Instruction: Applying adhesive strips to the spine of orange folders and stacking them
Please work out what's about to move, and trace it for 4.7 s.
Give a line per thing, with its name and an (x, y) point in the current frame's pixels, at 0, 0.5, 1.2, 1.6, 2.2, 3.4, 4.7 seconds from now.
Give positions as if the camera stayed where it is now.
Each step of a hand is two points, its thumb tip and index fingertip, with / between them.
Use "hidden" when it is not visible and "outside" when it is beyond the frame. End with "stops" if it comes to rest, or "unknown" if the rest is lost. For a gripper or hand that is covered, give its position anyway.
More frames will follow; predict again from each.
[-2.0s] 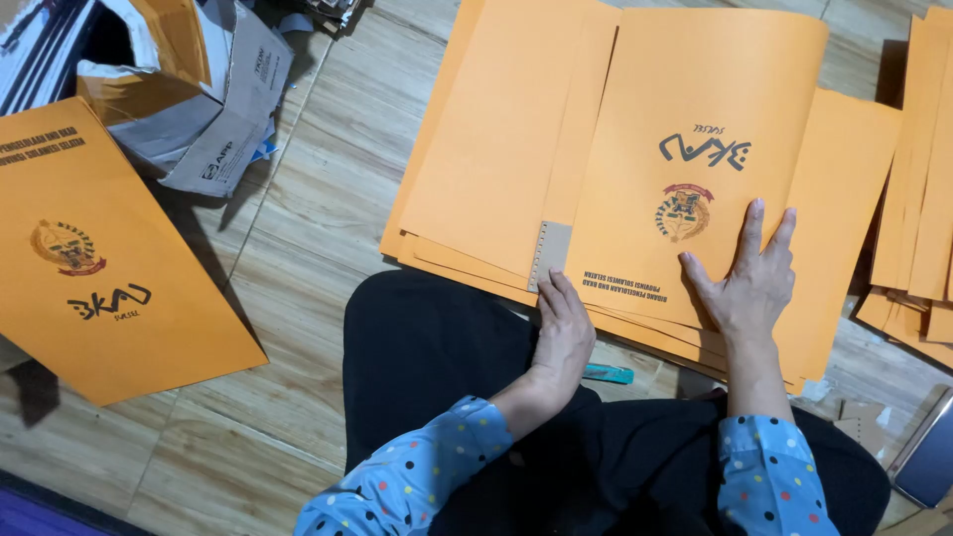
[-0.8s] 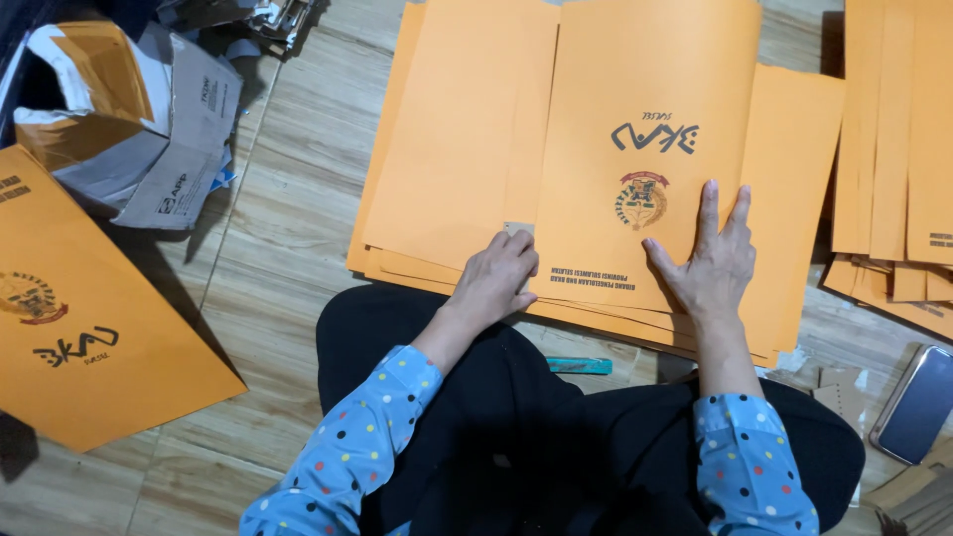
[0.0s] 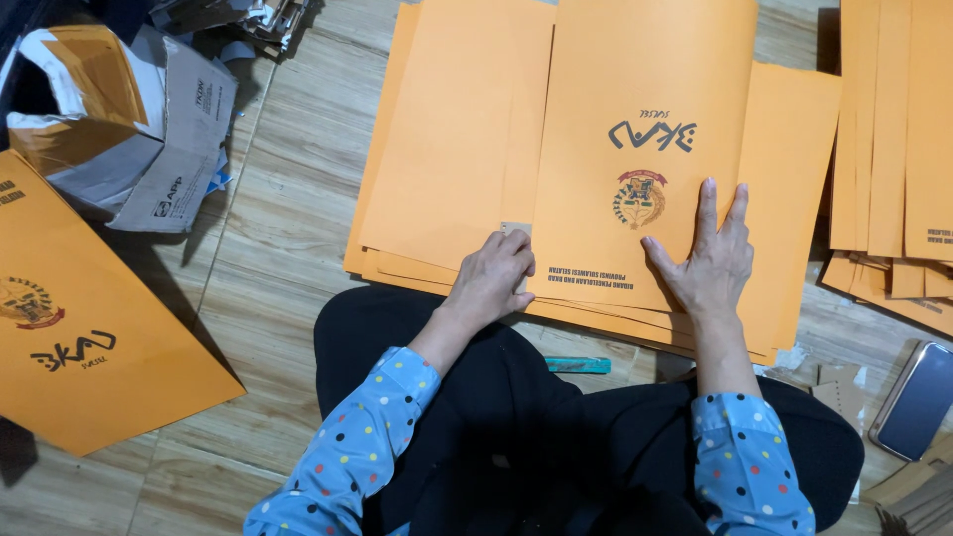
orange printed folder: (590, 149) (588, 151) (585, 153) (589, 152) (588, 151) (603, 156) (588, 168)
small notched cardboard strip: (514, 237) (515, 238) (514, 238) (514, 235) (514, 235) (450, 202) (450, 202)
left hand: (529, 299)/(525, 277) (530, 298)/(525, 277) (527, 287)/(526, 272) (531, 290)/(538, 249) (531, 288)/(531, 261) (613, 266)/(650, 233) (621, 265)/(649, 236)
right hand: (643, 238)/(709, 179) (642, 239)/(706, 183) (644, 237)/(695, 186) (645, 237)/(698, 186) (646, 237)/(698, 185) (719, 254)/(811, 240) (733, 108)/(829, 67)

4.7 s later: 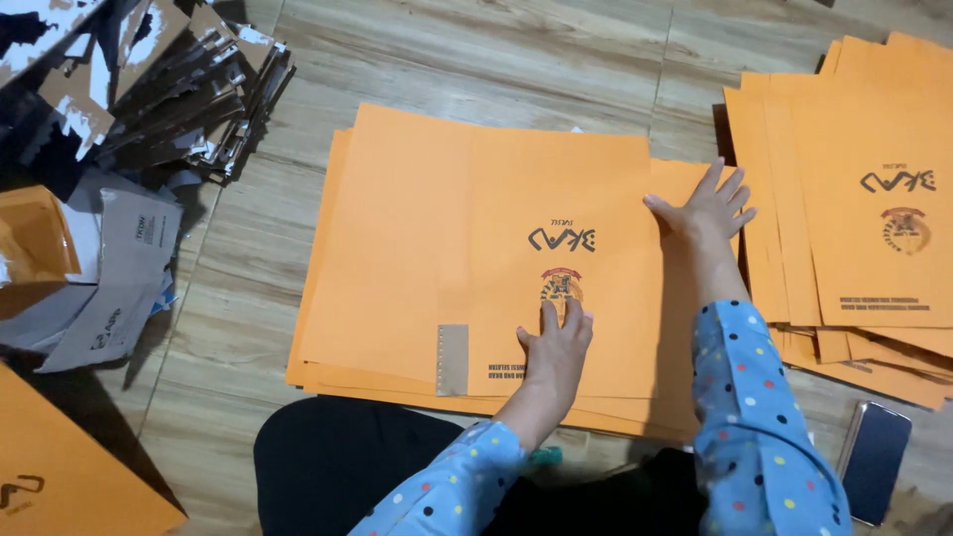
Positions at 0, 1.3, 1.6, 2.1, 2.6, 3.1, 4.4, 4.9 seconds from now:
left hand: (560, 353)/(583, 322) (594, 393)/(594, 386) (578, 394)/(587, 334) (578, 394)/(589, 331) (576, 392)/(587, 328) (579, 387)/(588, 322) (544, 428)/(546, 382) (489, 455)/(470, 449)
right hand: (644, 201)/(722, 162) (664, 367)/(728, 338) (588, 360)/(658, 321) (608, 296)/(687, 260) (629, 215)/(713, 194) (643, 162)/(730, 151) (556, 439)/(632, 376) (545, 440)/(535, 427)

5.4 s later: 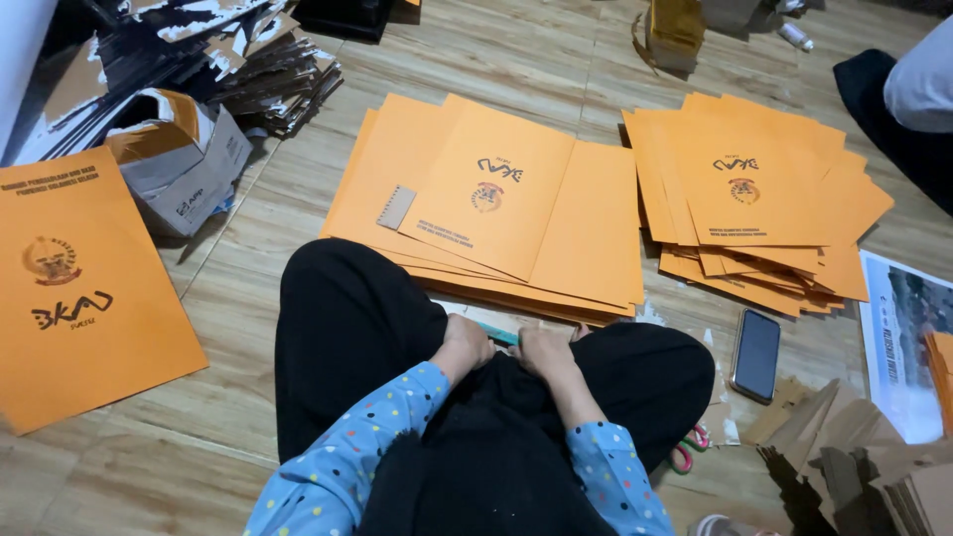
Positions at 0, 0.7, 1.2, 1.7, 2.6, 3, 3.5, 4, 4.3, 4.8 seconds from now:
teal utility knife: (497, 333) (497, 333) (497, 333) (497, 333) (497, 333) (497, 333) (488, 328) (479, 323) (528, 260) (526, 201)
left hand: (492, 338)/(474, 337) (510, 331)/(508, 332) (532, 356)/(518, 358) (516, 369)/(510, 368) (527, 316)/(520, 335) (491, 248)/(498, 258) (540, 258)/(551, 232) (502, 242)/(513, 222) (497, 239)/(507, 208) (496, 236)/(503, 205)
right hand: (516, 343)/(526, 340) (503, 372)/(505, 370) (483, 387)/(493, 375) (483, 385)/(495, 370) (525, 344)/(523, 337) (491, 326)/(490, 323) (505, 329)/(504, 317) (499, 331)/(497, 326) (531, 275)/(535, 266) (535, 218)/(537, 211)

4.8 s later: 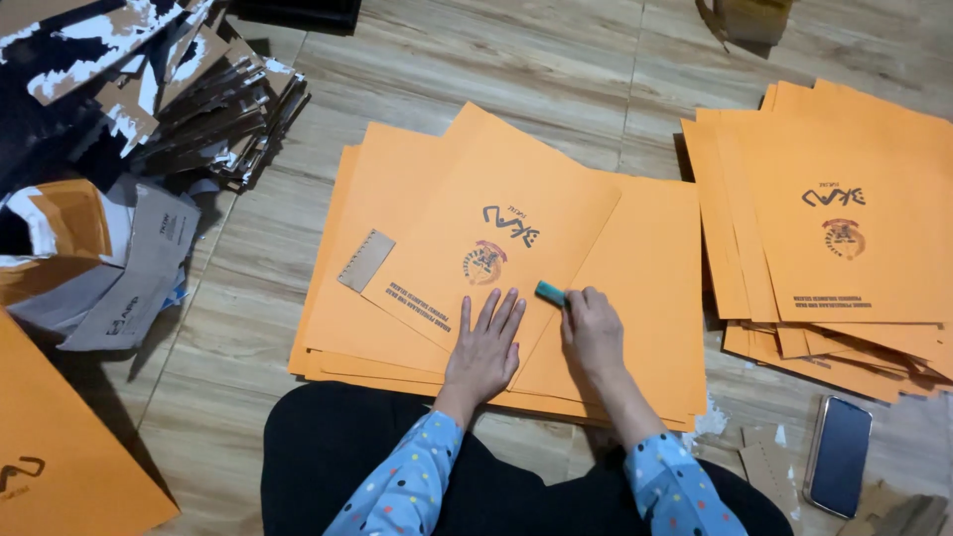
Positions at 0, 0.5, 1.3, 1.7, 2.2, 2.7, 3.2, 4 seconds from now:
teal utility knife: (554, 296) (626, 191) (536, 326) (518, 380) (517, 381) (563, 282) (619, 188) (506, 388)
left hand: (516, 346)/(524, 301) (516, 345)/(523, 299) (507, 343)/(517, 301) (496, 334)/(516, 302) (494, 345)/(514, 307) (494, 343)/(515, 304) (494, 340)/(513, 303) (489, 337)/(508, 306)
right hand: (565, 311)/(568, 303) (632, 214)/(642, 203) (548, 346)/(547, 331) (531, 394)/(529, 378) (539, 410)/(528, 381) (568, 292)/(567, 285) (623, 201)/(626, 197) (522, 409)/(511, 395)

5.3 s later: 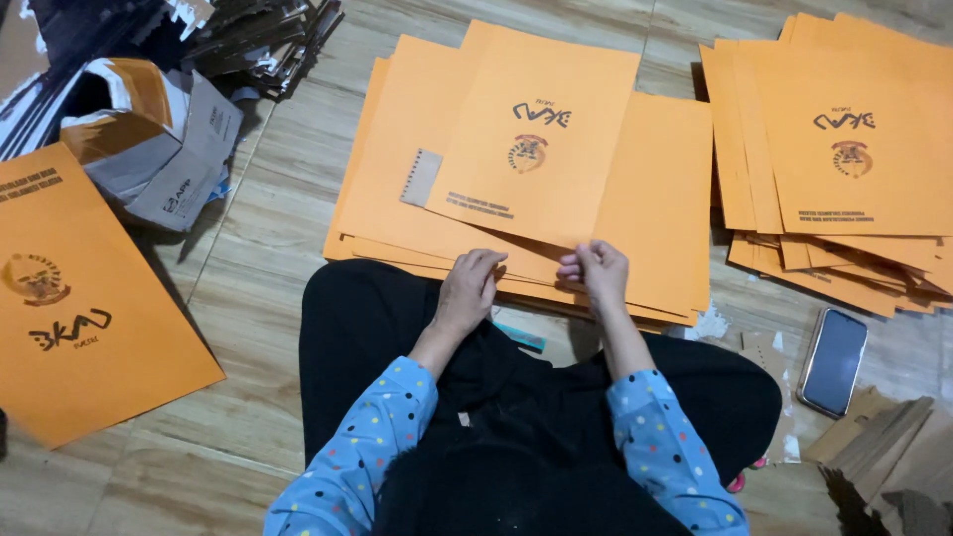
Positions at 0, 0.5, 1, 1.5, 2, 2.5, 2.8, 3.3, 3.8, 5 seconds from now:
teal utility knife: (520, 338) (520, 338) (516, 332) (597, 265) (578, 251) (577, 271) (579, 268) (572, 296) (637, 260) (635, 109)
right hand: (579, 247)/(576, 252) (550, 282)/(561, 305) (527, 355)/(517, 326) (595, 257)/(580, 250) (582, 261)/(586, 249) (585, 275)/(589, 265) (588, 274)/(592, 264) (580, 298)/(584, 286) (633, 263)/(645, 242) (638, 114)/(647, 107)

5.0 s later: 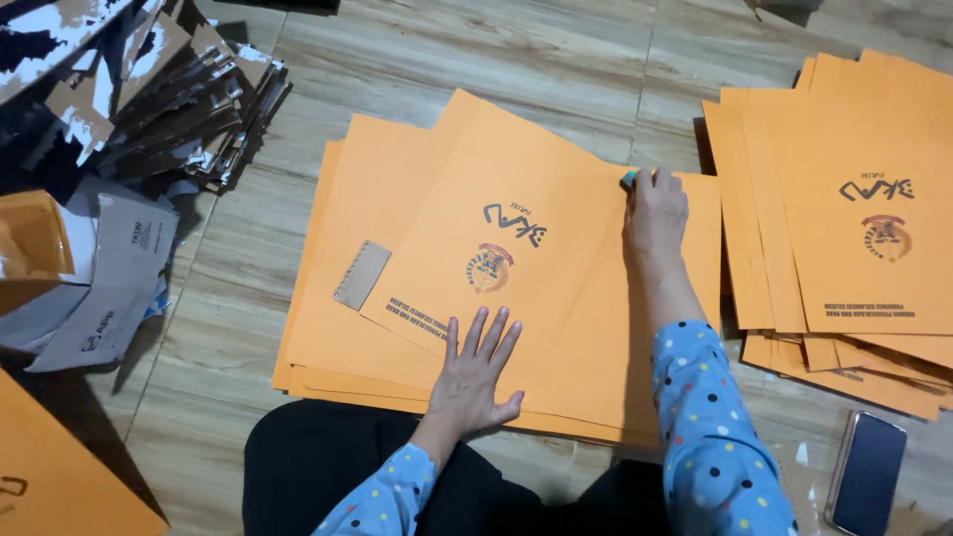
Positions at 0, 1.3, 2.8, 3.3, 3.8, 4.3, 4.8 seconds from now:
orange printed folder: (499, 246) (497, 244) (881, 216) stops
small notched cardboard strip: (362, 274) (357, 279) (373, 291) (373, 291) (373, 291) (373, 291) (365, 287)
teal utility knife: (630, 182) (526, 483) stops
orange folder sheet: (603, 328) (603, 328) (512, 278) (507, 277) (512, 279) (508, 285) (516, 273)
left hand: (518, 400)/(520, 324) (397, 334)/(375, 295) (563, 411)/(563, 386) (580, 412)/(563, 390) (560, 396)/(561, 392) (546, 399)/(545, 374) (366, 309)/(345, 272)
right hand: (633, 194)/(642, 189) (543, 374)/(543, 367) (674, 381)/(688, 379) (685, 366)/(687, 369) (748, 372)/(723, 371) (681, 366)/(686, 357) (677, 354)/(696, 347)

